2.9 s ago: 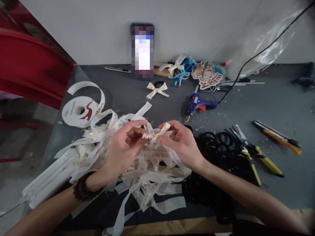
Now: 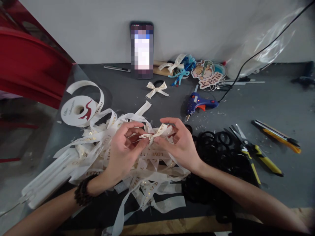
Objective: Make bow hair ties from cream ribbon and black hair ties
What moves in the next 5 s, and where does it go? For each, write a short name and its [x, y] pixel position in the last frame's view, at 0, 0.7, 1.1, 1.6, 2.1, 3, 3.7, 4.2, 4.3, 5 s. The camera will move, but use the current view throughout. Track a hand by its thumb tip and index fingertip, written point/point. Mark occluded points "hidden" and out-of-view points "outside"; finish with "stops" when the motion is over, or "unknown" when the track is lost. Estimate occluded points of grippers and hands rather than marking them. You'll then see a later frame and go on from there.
left hand: [150, 137]/[142, 126] [150, 139]/[139, 123] [149, 135]/[144, 126] [151, 137]/[150, 139] [154, 139]/[143, 143] [148, 134]/[144, 146] [149, 136]/[146, 144] [149, 137]/[143, 132] [149, 137]/[144, 132] [151, 138]/[147, 126]
right hand: [156, 138]/[161, 122] [156, 141]/[159, 122] [156, 141]/[159, 120] [158, 145]/[155, 126] [158, 145]/[154, 127] [156, 141]/[157, 125] [155, 145]/[155, 128] [156, 145]/[154, 128] [156, 146]/[154, 128] [157, 138]/[161, 135]

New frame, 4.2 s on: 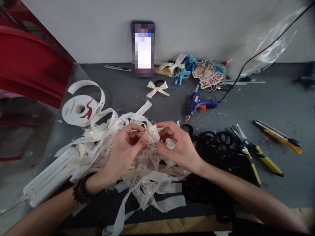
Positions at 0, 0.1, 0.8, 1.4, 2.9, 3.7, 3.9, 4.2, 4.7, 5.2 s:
left hand: [150, 136]/[144, 131] [150, 137]/[144, 132] [152, 137]/[148, 125] [147, 142]/[150, 133] [147, 144]/[154, 147] [147, 146]/[154, 148] [143, 143]/[155, 144] [147, 146]/[157, 146] [148, 147]/[153, 148] [147, 146]/[153, 146]
right hand: [157, 145]/[155, 128] [157, 146]/[155, 127] [158, 138]/[162, 134] [156, 137]/[156, 131] [153, 146]/[151, 137] [152, 143]/[154, 129] [152, 145]/[154, 131] [154, 143]/[155, 130] [154, 145]/[156, 130] [155, 143]/[152, 130]

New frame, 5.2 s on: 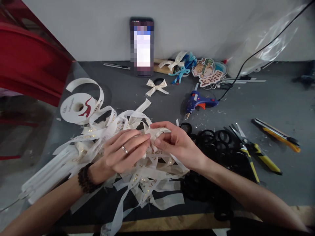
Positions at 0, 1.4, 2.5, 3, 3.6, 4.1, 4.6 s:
left hand: [145, 144]/[151, 144] [155, 140]/[153, 140] [153, 135]/[153, 137] [154, 137]/[153, 137] [156, 140]/[151, 140] [158, 145]/[159, 143] [156, 147]/[158, 150]
right hand: [153, 141]/[151, 128] [158, 135]/[156, 138] [155, 137]/[158, 121] [155, 135]/[155, 126] [154, 138]/[152, 125] [155, 137]/[154, 134] [155, 135]/[155, 128]

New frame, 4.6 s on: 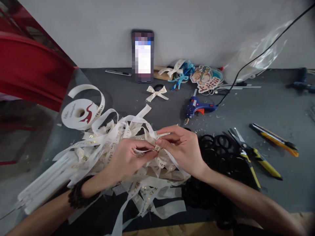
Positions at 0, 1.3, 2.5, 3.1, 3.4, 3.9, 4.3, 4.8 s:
cream ribbon bow with gold lettering: [156, 144] [149, 139] [150, 139] [151, 137] [152, 139] [154, 153] [167, 171] [164, 167]
left hand: [157, 153]/[159, 156] [153, 143]/[150, 144] [153, 143]/[143, 152] [154, 141]/[142, 151] [155, 142]/[153, 140] [154, 152]/[157, 154] [163, 173]/[162, 175] [157, 164]/[163, 168]
right hand: [156, 141]/[156, 134] [158, 140]/[153, 135] [160, 138]/[155, 137] [161, 134]/[162, 122] [163, 132]/[162, 125] [191, 124]/[190, 125] [207, 116]/[208, 116] [197, 113]/[200, 103]

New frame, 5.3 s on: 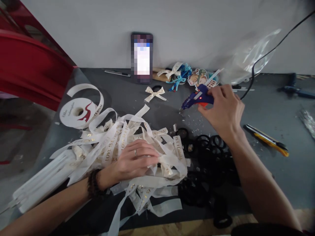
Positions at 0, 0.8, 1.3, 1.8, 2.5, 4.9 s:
cream ribbon bow with gold lettering: [163, 164] [157, 152] [154, 149] [151, 149] stops
blue hot glue gun: [199, 97] [198, 110] [187, 119] [182, 124] [181, 127] hidden
left hand: [153, 160]/[160, 163] [146, 148]/[154, 150] [143, 146]/[151, 151] [140, 146]/[147, 151] [142, 147]/[145, 151] [148, 146]/[143, 154]
right hand: [202, 103]/[206, 95] [188, 119]/[199, 114] [181, 126]/[197, 131] [180, 129]/[187, 130] [179, 129]/[189, 135] unknown

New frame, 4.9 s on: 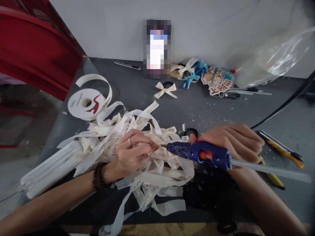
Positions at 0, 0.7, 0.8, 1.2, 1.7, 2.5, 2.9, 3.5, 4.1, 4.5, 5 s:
cream ribbon bow with gold lettering: [159, 149] [161, 149] [160, 150] [160, 150] [160, 150] [160, 150] [160, 150] [162, 149] [165, 152] stops
blue hot glue gun: hidden [204, 141] [203, 140] [200, 142] [200, 136] [197, 134] [206, 152] [220, 100] [205, 107] stops
left hand: [158, 144]/[153, 152] [157, 143]/[156, 150] [156, 143]/[156, 150] [156, 143]/[156, 149] [157, 144]/[155, 151] [157, 145]/[158, 150] [159, 145]/[156, 152] [158, 144]/[159, 147] [156, 145]/[164, 151] [163, 150]/[163, 153] [161, 149]/[162, 152]

